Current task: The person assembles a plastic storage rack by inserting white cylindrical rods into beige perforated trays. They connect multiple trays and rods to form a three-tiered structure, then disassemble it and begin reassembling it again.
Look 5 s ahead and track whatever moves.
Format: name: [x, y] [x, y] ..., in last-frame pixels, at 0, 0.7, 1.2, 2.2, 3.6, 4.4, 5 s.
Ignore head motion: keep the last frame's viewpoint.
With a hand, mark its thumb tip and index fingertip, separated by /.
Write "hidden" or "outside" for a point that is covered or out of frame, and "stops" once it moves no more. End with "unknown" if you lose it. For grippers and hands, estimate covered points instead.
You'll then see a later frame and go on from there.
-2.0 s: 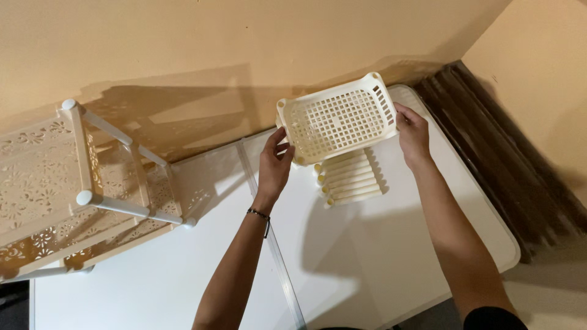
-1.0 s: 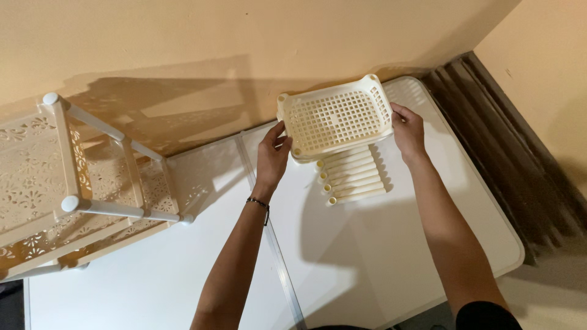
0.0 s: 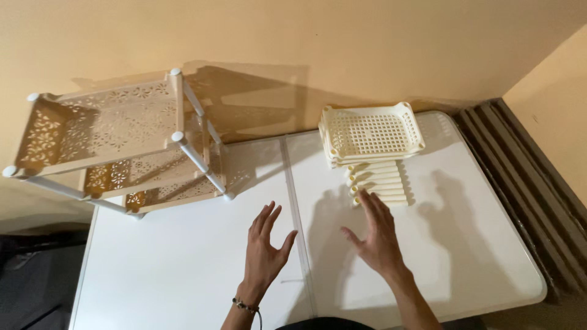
beige tiered rack with white rods: [151, 170] [151, 170] [151, 170] [174, 173] [234, 175] [263, 252] [265, 266]
beige perforated tray with white caps: [101, 126] [101, 126] [101, 126] [139, 130] [246, 123] [349, 243] [358, 254]
left hand: [295, 234]/[279, 207] [268, 263]/[251, 237] [187, 262]/[165, 245] [76, 189]/[73, 180] [146, 144]/[149, 132] [316, 181]/[323, 168] [313, 201]/[316, 190]
right hand: [341, 229]/[362, 191] [305, 259]/[321, 216] [257, 252]/[267, 211] [205, 168]/[211, 161] [305, 200]/[307, 188] [396, 246]/[387, 223] [349, 212]/[364, 175]

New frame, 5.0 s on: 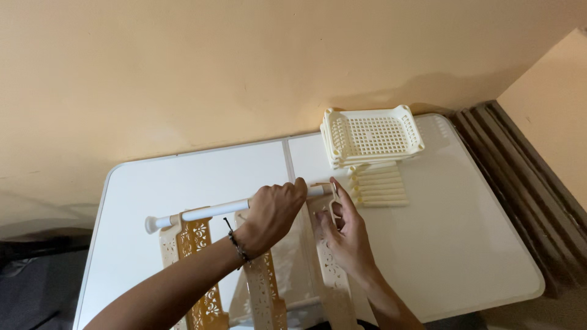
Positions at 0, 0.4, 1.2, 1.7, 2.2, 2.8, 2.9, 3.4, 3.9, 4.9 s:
beige tiered rack with white rods: [243, 273] [247, 278] [251, 277] [251, 276] [248, 270] [250, 270] [252, 273] [248, 251] [233, 235] [229, 245]
beige perforated tray with white caps: [330, 257] [330, 258] [340, 255] [337, 248] [334, 246] [337, 242] [337, 243] [331, 224] [320, 198] [322, 213]
left hand: [285, 206]/[289, 195] [294, 212]/[289, 204] [281, 216]/[285, 200] [282, 212]/[286, 189] [288, 218]/[274, 216] [291, 211]/[286, 213] [291, 211]/[285, 214] [310, 226]/[290, 220] [262, 174]/[241, 158] [286, 179]/[272, 174]
right hand: [320, 214]/[333, 177] [316, 220]/[332, 183] [317, 212]/[331, 173] [320, 210]/[335, 171] [320, 216]/[331, 178] [323, 213]/[339, 175] [321, 213]/[340, 174] [328, 216]/[345, 178] [329, 228]/[353, 199] [317, 189]/[317, 158]

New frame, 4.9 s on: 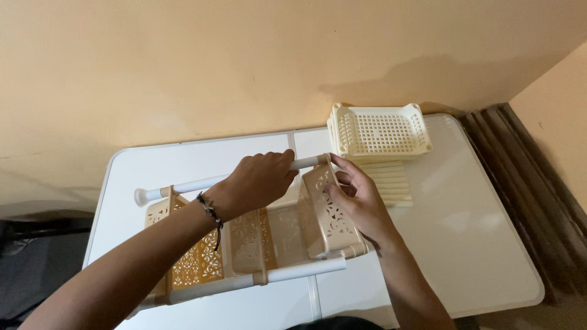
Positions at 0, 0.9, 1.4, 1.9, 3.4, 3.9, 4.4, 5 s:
beige tiered rack with white rods: [234, 237] [247, 217] [254, 215] [255, 218] [249, 206] [240, 209] [241, 222] [238, 230]
beige perforated tray with white caps: [330, 211] [356, 188] [355, 181] [354, 180] [347, 178] [322, 195] [323, 214] [318, 223]
left hand: [295, 174]/[281, 169] [315, 164]/[305, 159] [309, 166]/[298, 165] [308, 157]/[299, 156] [309, 180]/[291, 182] [312, 259]/[301, 254] [316, 281]/[304, 275] [317, 272]/[302, 248]
right hand: [326, 187]/[328, 155] [351, 161]/[360, 128] [347, 161]/[356, 130] [348, 156]/[356, 123] [352, 178]/[360, 145] [343, 257]/[357, 233] [338, 280]/[350, 252] [346, 237]/[345, 224]

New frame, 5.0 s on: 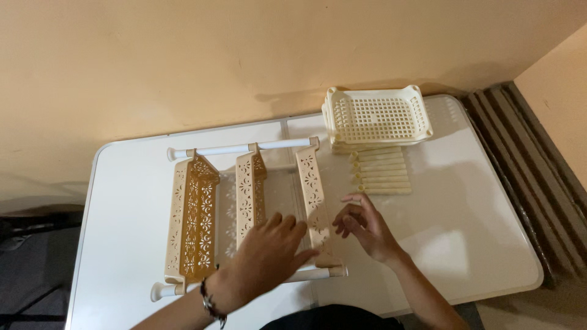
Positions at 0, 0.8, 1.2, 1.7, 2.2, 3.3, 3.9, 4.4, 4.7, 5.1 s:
beige tiered rack with white rods: [231, 214] [233, 221] [225, 211] [223, 212] [224, 216] [223, 226] [221, 227] [225, 202] [221, 212] [215, 202]
beige perforated tray with white caps: [315, 204] [316, 208] [321, 185] [319, 185] [319, 185] [319, 182] [318, 185] [323, 173] stops
left hand: [315, 253]/[299, 230] [286, 148]/[284, 138] [286, 169]/[285, 164] [281, 168]/[277, 169] [285, 171]/[280, 171] [281, 173]/[275, 171] [278, 182]/[267, 179] [270, 171]/[273, 160] [273, 176]/[267, 182] [277, 177]/[268, 184]
right hand: [344, 218]/[342, 204] [302, 151]/[317, 131] [318, 173]/[333, 145] [316, 175]/[333, 147] [319, 173]/[331, 142] [318, 170]/[329, 138] [313, 175]/[324, 143] [326, 173]/[341, 141] [321, 174]/[335, 144] [322, 174]/[338, 146]

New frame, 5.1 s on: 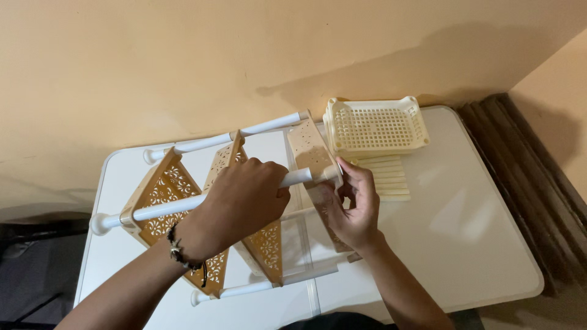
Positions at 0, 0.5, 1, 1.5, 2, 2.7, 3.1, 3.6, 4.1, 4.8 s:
beige tiered rack with white rods: [220, 213] [212, 209] [209, 232] [212, 236] [206, 217] [228, 274] [239, 282] [231, 267] [228, 262] [213, 255]
beige perforated tray with white caps: [321, 183] [317, 187] [313, 209] [313, 210] [308, 185] [309, 171] [311, 160] [311, 146] [310, 142] [346, 132]
left hand: [280, 189]/[271, 195] [296, 228]/[283, 227] [310, 277]/[285, 244] [276, 177]/[265, 168] [274, 184]/[270, 181] [288, 196]/[277, 199] [285, 196]/[277, 201] [280, 191]/[274, 197] [278, 186]/[276, 192] [260, 178]/[255, 188]
right hand: [324, 186]/[339, 159] [327, 219]/[345, 206] [366, 254]/[367, 210] [310, 171]/[308, 151] [316, 180]/[319, 156] [324, 188]/[330, 167] [326, 188]/[331, 167] [333, 182]/[340, 162] [334, 178]/[344, 159] [369, 165]/[388, 147]

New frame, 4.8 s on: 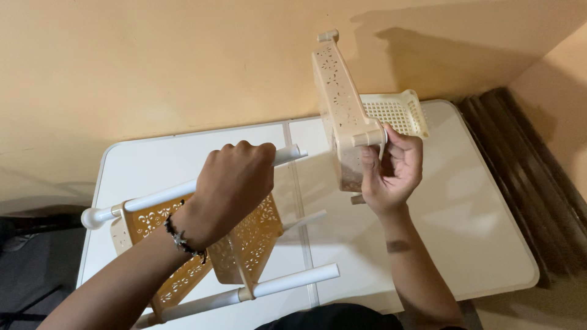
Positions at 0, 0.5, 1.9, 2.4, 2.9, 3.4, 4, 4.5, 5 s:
beige tiered rack with white rods: [211, 238] [198, 193] [103, 206] [103, 206] [103, 206] [103, 206] [103, 206] [103, 206] [94, 210]
beige perforated tray with white caps: [345, 115] [357, 113] [337, 117] [284, 135] [279, 153] [236, 157] [224, 152] [213, 150] [213, 150]
left hand: [258, 162]/[252, 172] [134, 141]/[133, 171] [20, 240]/[18, 236] [190, 168]/[203, 156] [203, 148]/[229, 140] [187, 182]/[186, 179] [201, 185]/[186, 186] [207, 212]/[195, 208] [121, 265]/[91, 278]
right hand: [368, 149]/[387, 131] [377, 162]/[401, 147] [366, 170]/[388, 153] [339, 178]/[341, 178] [335, 196]/[336, 199] [298, 171]/[299, 153] [278, 169]/[281, 152] [284, 166]/[285, 155] [284, 189]/[281, 181]

